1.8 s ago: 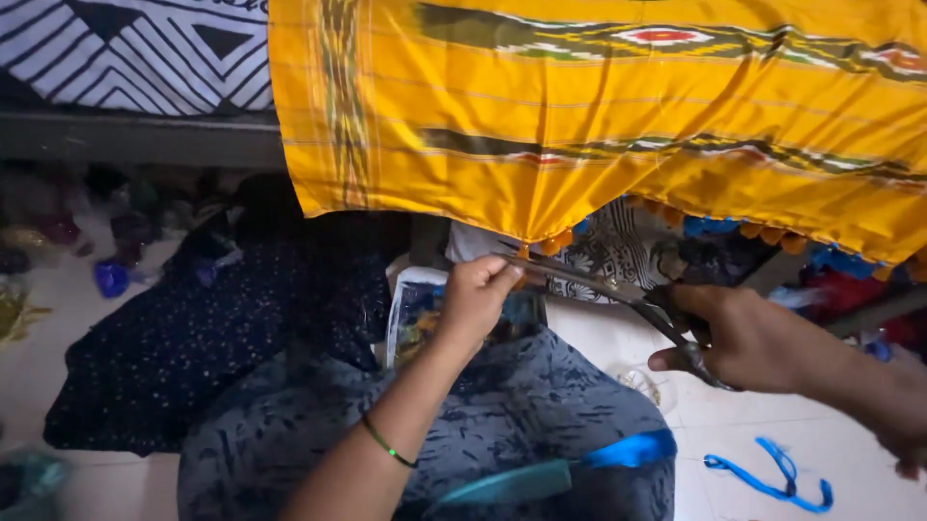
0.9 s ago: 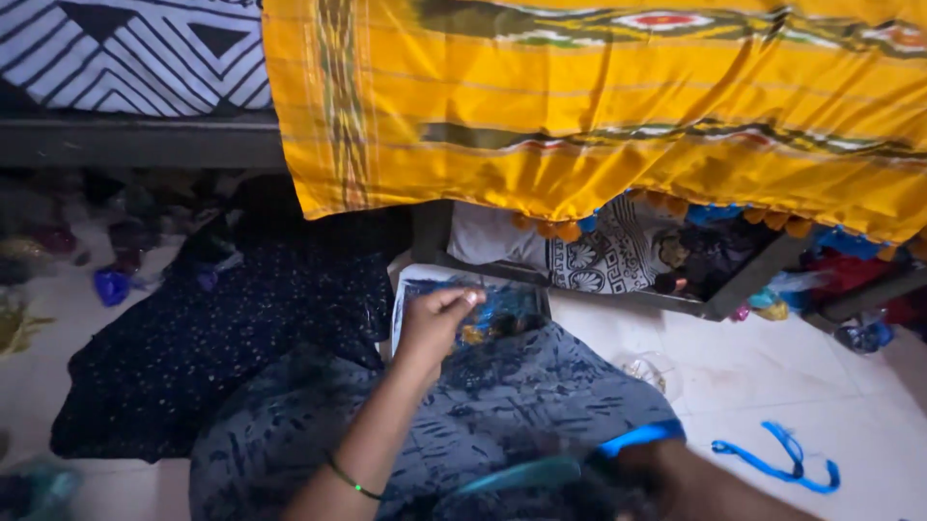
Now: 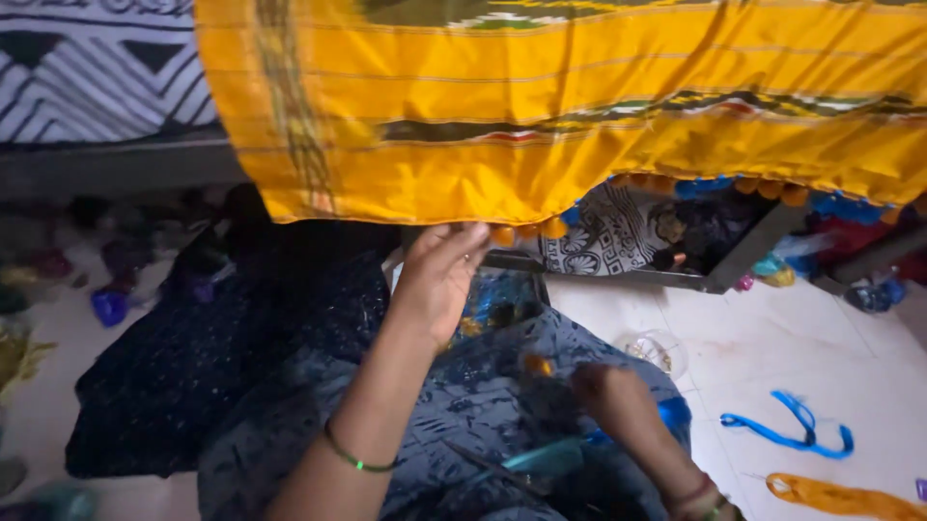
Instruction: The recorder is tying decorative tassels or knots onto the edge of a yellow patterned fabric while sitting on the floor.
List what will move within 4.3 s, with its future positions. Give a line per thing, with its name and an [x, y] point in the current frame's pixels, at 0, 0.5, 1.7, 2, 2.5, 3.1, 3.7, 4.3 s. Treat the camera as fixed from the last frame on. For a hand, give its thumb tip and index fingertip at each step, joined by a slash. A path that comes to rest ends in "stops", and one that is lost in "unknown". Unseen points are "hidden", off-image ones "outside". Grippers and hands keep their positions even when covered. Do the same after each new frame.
orange thread bunch on a needle: [540, 366] [635, 373] [564, 390] stops
blue thread bunch on a needle: [669, 414] [669, 414] [667, 418] [620, 408] [485, 378] [563, 330] hidden hidden
yellow patterned fabric: [536, 84] [543, 104] [520, 115] [520, 115] [520, 115] [552, 121] [535, 130] [544, 121]
left hand: [472, 229]/[480, 210] [491, 227]/[503, 221] [460, 338]/[471, 337] [528, 398]/[533, 378] [477, 415]/[459, 420] [479, 259]/[483, 251] [493, 290]/[498, 278] [505, 281]/[514, 272]
right hand: [582, 379]/[577, 377] [667, 410]/[669, 394] [649, 442]/[647, 437] [643, 388]/[631, 387] [619, 290]/[614, 286] [565, 317]/[565, 312] [532, 301]/[525, 299] [550, 263]/[564, 245]

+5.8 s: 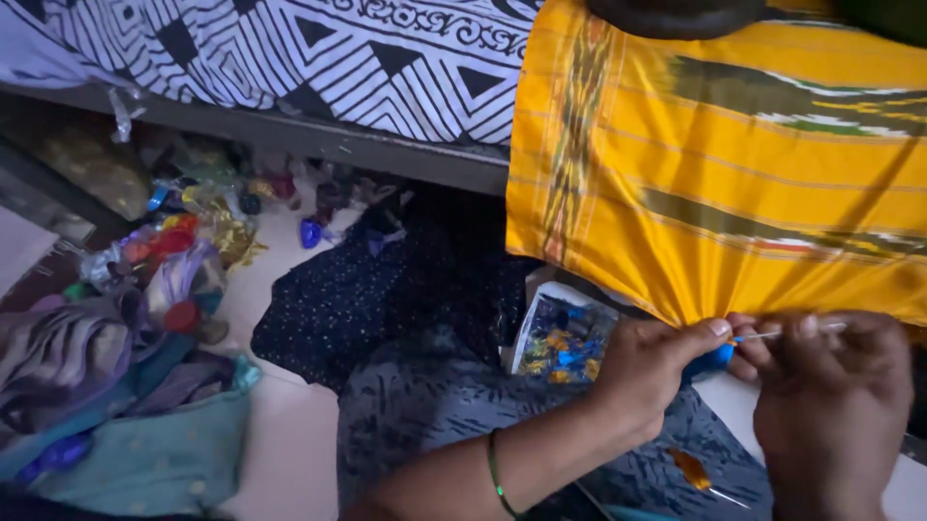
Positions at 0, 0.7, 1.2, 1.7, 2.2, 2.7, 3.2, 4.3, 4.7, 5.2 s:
teal plastic comb: [637, 515] [637, 515] [637, 515] [637, 515] [637, 515] [637, 515] [637, 515] [668, 514] [780, 462] [821, 381]
blue thread bunch on a needle: [713, 357] [728, 341] outside [786, 473] [682, 365] [653, 384] [679, 379] [696, 356] [699, 343] [686, 366]
yellow patterned fabric: [760, 181] [860, 193] [863, 189] [894, 187] [833, 202] [718, 180] [796, 253] [917, 188] outside [926, 163]
left hand: [722, 327]/[739, 332] [706, 331]/[732, 344] [701, 322]/[722, 333] [699, 346]/[725, 331] [678, 358]/[692, 363] [676, 330]/[680, 324] [741, 338]/[755, 307] [738, 306]/[744, 316] [727, 293]/[732, 301] [727, 302]/[723, 310]
right hand: [792, 323]/[815, 325] [900, 292]/outside outside unknown

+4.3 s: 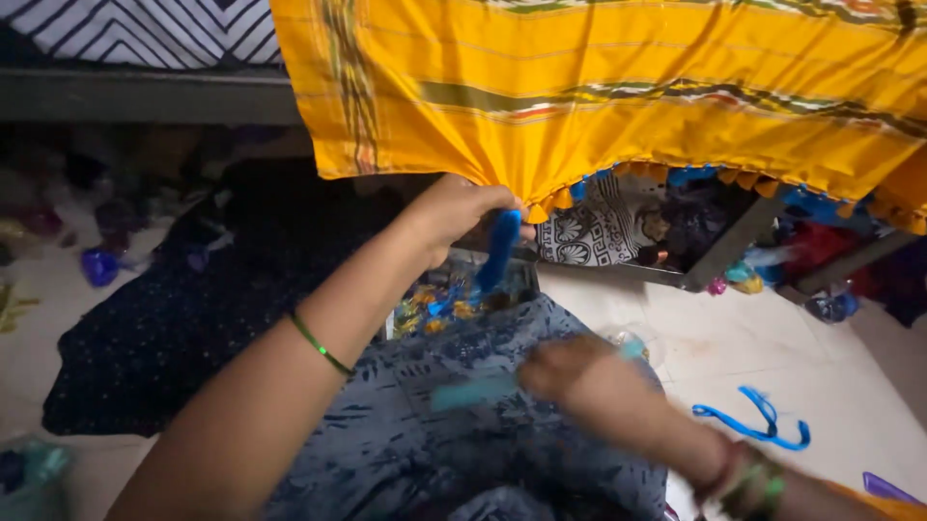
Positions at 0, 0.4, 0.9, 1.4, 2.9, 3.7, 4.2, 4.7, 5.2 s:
teal plastic comb: [514, 381] [553, 288] [561, 221] [551, 241] hidden [491, 392] stops
blue thread bunch on a needle: [500, 250] [501, 241] [498, 264] [476, 275] [494, 286] [509, 267] [503, 282] [513, 260] [511, 264]
yellow patterned fabric: [579, 75] [586, 48] [581, 61] [580, 54] [573, 94] [567, 95] [566, 88] [569, 92] [571, 97]
thin gold thread: hidden hidden hidden hidden hidden [578, 175] [565, 164] [524, 270] [568, 248]
left hand: [514, 200]/[522, 208] [506, 194]/[513, 202] [509, 202]/[510, 212] [503, 203]/[507, 213] [496, 244]/[501, 239] [513, 237]/[514, 237] [509, 235]/[514, 243] stops
right hand: [552, 392]/[530, 379] [592, 289]/[563, 268] [597, 237]/[569, 211] [597, 248]/[561, 220] [514, 252]/[501, 265] [624, 120]/[637, 128] [633, 104]/[635, 100] [542, 289]/[542, 287] [644, 267]/[633, 260]

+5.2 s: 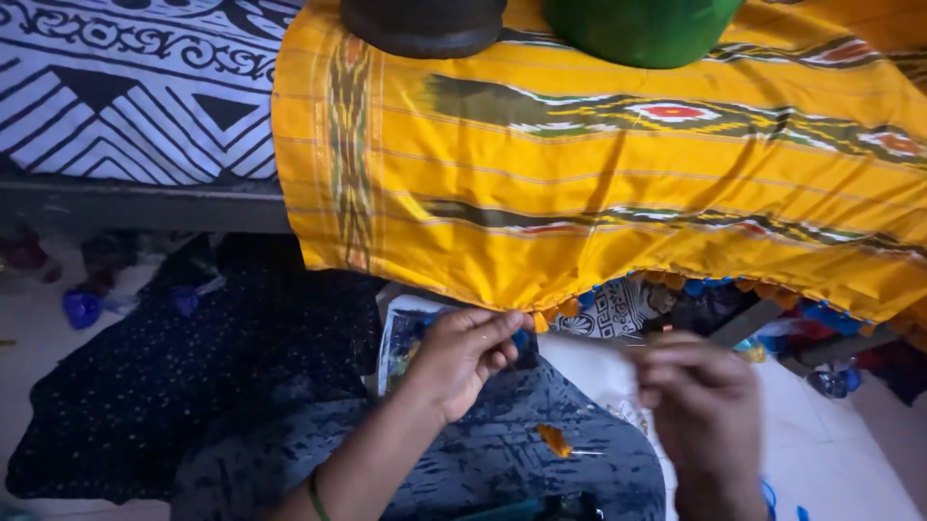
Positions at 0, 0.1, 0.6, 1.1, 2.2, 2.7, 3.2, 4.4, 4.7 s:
blue thread bunch on a needle: [519, 347] [526, 350] [513, 359] [509, 366] [478, 379] [482, 358] [500, 376] [499, 400] [493, 402]
yellow patterned fabric: [594, 174] [594, 171] [587, 170] [590, 170] [600, 170] [610, 184] [605, 183] [615, 190] [619, 191]
thin gold thread: [582, 340] [574, 347] [536, 382] [540, 391] [520, 328] [517, 338] [514, 349] [520, 364] hidden
left hand: [510, 315]/[524, 321] [518, 323]/[529, 329] [512, 319]/[524, 327] [514, 319]/[527, 328] [521, 334]/[523, 333] [502, 332]/[503, 331] [515, 343]/[517, 343] [512, 355]/[511, 347] [502, 351]/[497, 342]
right hand: [666, 376]/[654, 366] [580, 383]/[566, 354] [557, 406]/[554, 352] [580, 419]/[579, 387] [552, 347]/[532, 332] [491, 322]/[484, 302] [532, 348]/[528, 327] [567, 381]/[535, 371] [501, 326]/[488, 310]

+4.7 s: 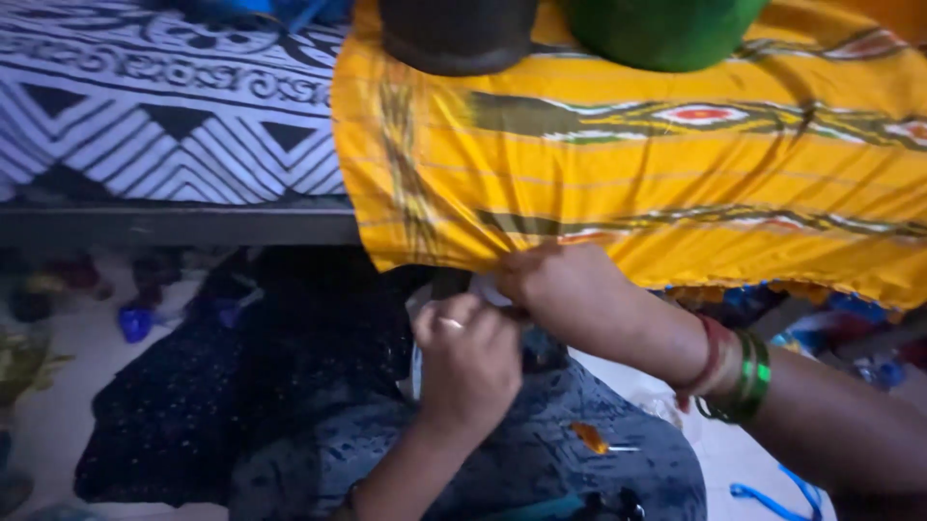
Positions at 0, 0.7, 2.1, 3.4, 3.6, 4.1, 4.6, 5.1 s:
blue thread bunch on a needle: [533, 352] [549, 346] [607, 321] stops
left hand: [525, 331]/[521, 322] [533, 336]/[527, 329] [533, 326]/[525, 318] [531, 325]/[528, 324] [526, 331]/[527, 316] [539, 349]/[539, 345] [536, 349]/[532, 335] [510, 329]/[520, 315]
right hand: [524, 308]/[510, 293] [557, 328]/[531, 311] [553, 323]/[554, 327] [559, 336]/[547, 309] [557, 331]/[548, 307] [575, 313]/[573, 305] [554, 335]/[550, 333] [561, 333]/[557, 327]

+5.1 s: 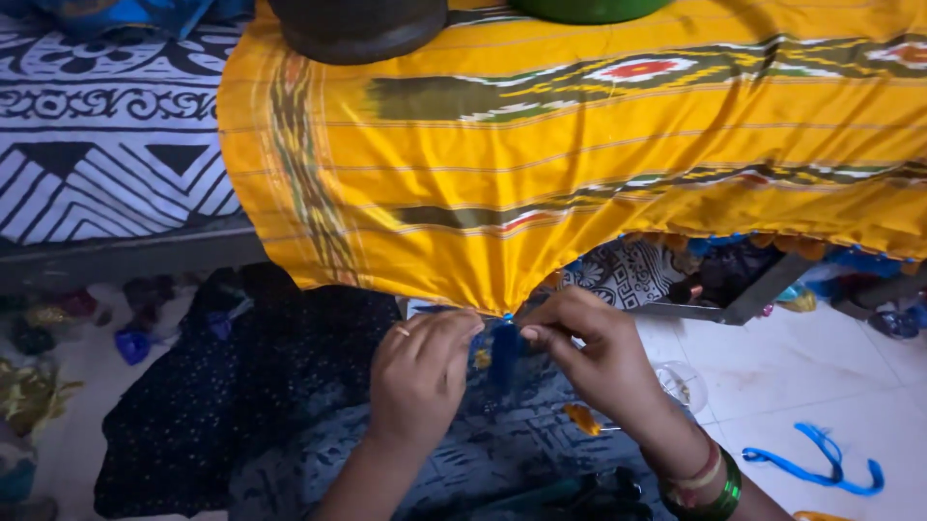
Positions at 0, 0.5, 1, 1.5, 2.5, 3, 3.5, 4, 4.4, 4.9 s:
blue thread bunch on a needle: [503, 355] [503, 355] [503, 355] [488, 373] hidden hidden [452, 368] [509, 365] [509, 365] [476, 374]
yellow patterned fabric: [562, 153] [562, 153] [562, 153] [553, 148] [556, 143] [556, 143] [556, 143] [556, 143] [556, 143] [554, 123]
thin gold thread: [508, 324] [513, 331] [501, 318] hidden hidden hidden [517, 335] [521, 325] [520, 307] hidden
left hand: [469, 337]/[477, 322] [487, 345]/[494, 314] [484, 312]/[480, 315] [500, 313]/[497, 310] [490, 328]/[479, 319] [516, 341]/[508, 329] [512, 349]/[504, 339] [487, 315]/[483, 320] [469, 312]/[463, 294] [496, 339]/[497, 333]
right hand: [531, 334]/[527, 328] [535, 337]/[532, 333] [548, 337]/[515, 326] [540, 346]/[525, 332] [519, 317]/[503, 302] [543, 329]/[540, 319] [544, 354]/[535, 330] [551, 317]/[560, 319] [550, 309]/[551, 308] [508, 362]/[511, 355]

